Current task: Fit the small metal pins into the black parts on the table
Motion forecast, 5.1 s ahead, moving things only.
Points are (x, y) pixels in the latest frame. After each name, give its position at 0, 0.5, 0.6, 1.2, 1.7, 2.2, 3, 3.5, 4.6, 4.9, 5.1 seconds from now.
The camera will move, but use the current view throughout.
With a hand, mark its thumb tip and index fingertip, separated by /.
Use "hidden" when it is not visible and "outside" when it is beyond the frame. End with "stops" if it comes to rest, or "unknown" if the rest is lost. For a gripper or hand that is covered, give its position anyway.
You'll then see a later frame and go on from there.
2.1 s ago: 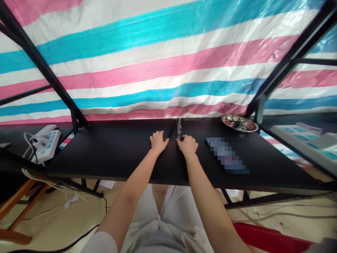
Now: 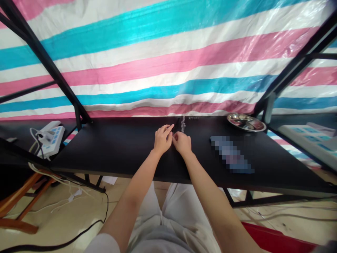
black tube part: (169, 134) (168, 134) (168, 134) (166, 132) (166, 133) (166, 133) (123, 128) stops
small silvery pin: (173, 135) hidden hidden hidden hidden (168, 129) hidden hidden (124, 133) stops
left hand: (171, 133)/(174, 126) (170, 133)/(172, 130) (170, 133)/(172, 130) (169, 132)/(169, 130) (170, 133)/(169, 131) (170, 133)/(169, 133) (125, 131)/(124, 132) (125, 133)/(124, 133) (172, 135)/(175, 125) (174, 132)/(176, 127) (171, 131)/(171, 131)
right hand: (174, 136)/(174, 139) (173, 136)/(174, 139) (173, 136)/(173, 138) (171, 136)/(172, 138) (171, 136)/(172, 138) (171, 135)/(171, 138) (169, 136)/(167, 134) (185, 126)/(183, 123) (182, 133)/(183, 133) stops

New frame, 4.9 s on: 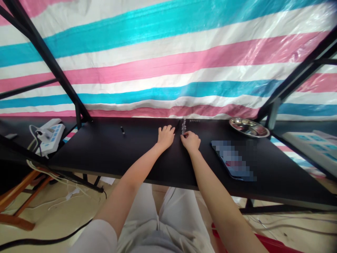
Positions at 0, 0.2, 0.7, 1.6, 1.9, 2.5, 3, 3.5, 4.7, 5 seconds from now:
black tube part: hidden (170, 132) (156, 134) (162, 140) (162, 140) (161, 140) (148, 124) (127, 130) stops
small silvery pin: hidden (183, 134) (172, 133) (168, 139) (167, 139) (165, 140) (151, 127) (128, 133) stops
left hand: (174, 134)/(176, 129) (171, 134)/(171, 133) (156, 135)/(156, 134) (163, 142)/(164, 134) (163, 142)/(165, 135) (162, 141)/(162, 139) (148, 124)/(147, 124) (128, 128)/(127, 128) stops
right hand: (182, 135)/(183, 135) (182, 135)/(183, 136) (174, 137)/(175, 138) (170, 140)/(171, 141) (169, 140)/(170, 141) (168, 141)/(168, 142) (166, 140)/(165, 139) stops

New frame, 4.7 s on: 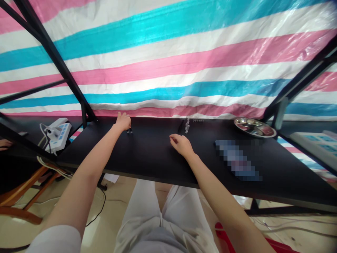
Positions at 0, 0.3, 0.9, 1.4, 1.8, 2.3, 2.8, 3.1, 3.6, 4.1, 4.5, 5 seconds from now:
black tube part: hidden hidden hidden hidden (158, 134) (156, 134) (157, 134) (158, 135) (161, 136) (162, 136) (141, 124) (134, 129)
small silvery pin: hidden hidden hidden hidden hidden (182, 127) (170, 133) (168, 134) (169, 135) (168, 137) (142, 128) (135, 131)
left hand: (130, 127)/(130, 127) (132, 127)/(131, 126) (175, 134)/(178, 124) (176, 130)/(176, 130) (159, 135)/(158, 134) (154, 135)/(154, 135) (156, 135)/(155, 135) (157, 136)/(156, 135) (159, 137)/(158, 136) (160, 136)/(160, 135) (140, 122)/(140, 122) (132, 127)/(134, 127)
right hand: (171, 139)/(169, 138) (172, 138)/(171, 137) (184, 137)/(184, 133) (181, 136)/(183, 132) (180, 135)/(183, 131) (178, 137)/(179, 132) (175, 133)/(175, 133) (174, 133)/(174, 134) (172, 134)/(172, 135) (170, 136)/(170, 135) (170, 138)/(170, 138) (172, 138)/(172, 137)

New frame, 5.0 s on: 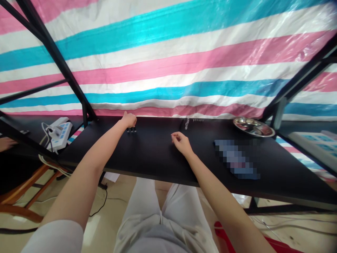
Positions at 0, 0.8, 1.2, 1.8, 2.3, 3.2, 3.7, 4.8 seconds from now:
black tube part: hidden hidden hidden hidden (155, 128) (158, 132) (160, 131) (164, 135)
small silvery pin: hidden hidden hidden hidden (187, 126) (173, 130) (169, 132) (170, 136)
left hand: (133, 126)/(134, 126) (135, 126)/(135, 124) (158, 123)/(161, 118) (180, 127)/(180, 125) (157, 128)/(156, 127) (159, 133)/(158, 132) (159, 132)/(158, 131) (165, 137)/(164, 135)
right hand: (173, 137)/(172, 136) (173, 137)/(172, 136) (182, 135)/(181, 133) (185, 136)/(185, 130) (181, 132)/(184, 128) (177, 131)/(176, 130) (174, 131)/(176, 131) (171, 134)/(172, 134)

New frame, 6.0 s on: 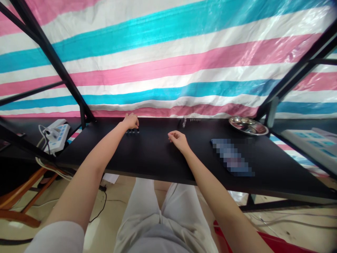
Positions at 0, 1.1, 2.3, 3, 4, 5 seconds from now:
black tube part: hidden hidden (174, 123) (156, 133) (160, 134) (148, 126)
small silvery pin: hidden hidden hidden (184, 125) (169, 132) (149, 129)
left hand: (138, 128)/(138, 127) (140, 127)/(140, 123) (173, 126)/(173, 125) (156, 133)/(155, 134) (159, 134)/(158, 135) (148, 124)/(146, 124)
right hand: (168, 134)/(169, 136) (170, 134)/(171, 136) (183, 132)/(184, 129) (178, 129)/(181, 127) (175, 129)/(175, 131) (168, 133)/(167, 135)

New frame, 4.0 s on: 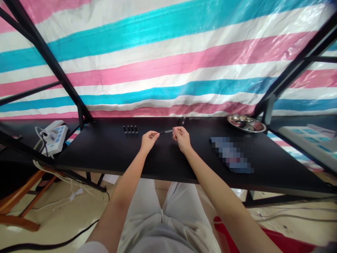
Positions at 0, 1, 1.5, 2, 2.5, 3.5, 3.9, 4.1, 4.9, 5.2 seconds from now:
black tube part: (160, 134) (148, 125) (142, 129) (141, 129) (141, 130) (137, 136) stops
black tube part: hidden hidden hidden hidden hidden (152, 130) (155, 138) (155, 137) (163, 134) (157, 128)
small silvery pin: (169, 131) (149, 129) (142, 132) stops
small silvery pin: (183, 122) (183, 122) (183, 122) (183, 122) (183, 122) (183, 122) (183, 122) (181, 121) (165, 135) (159, 127)
left hand: (159, 134)/(158, 134) (148, 124)/(146, 124) (141, 127)/(141, 126) (140, 127)/(140, 125) (141, 128)/(142, 126) (155, 130)/(157, 129) (157, 136)/(160, 136) (157, 137)/(159, 136) (162, 136)/(165, 133) (158, 128)/(158, 126)
right hand: (175, 128)/(175, 130) (168, 133)/(167, 135) (169, 133)/(169, 136) (169, 133)/(168, 136) (169, 133)/(169, 136) (180, 127)/(182, 126) (181, 125)/(186, 122) (177, 124)/(183, 121) (163, 137)/(162, 138) (169, 131)/(167, 129)

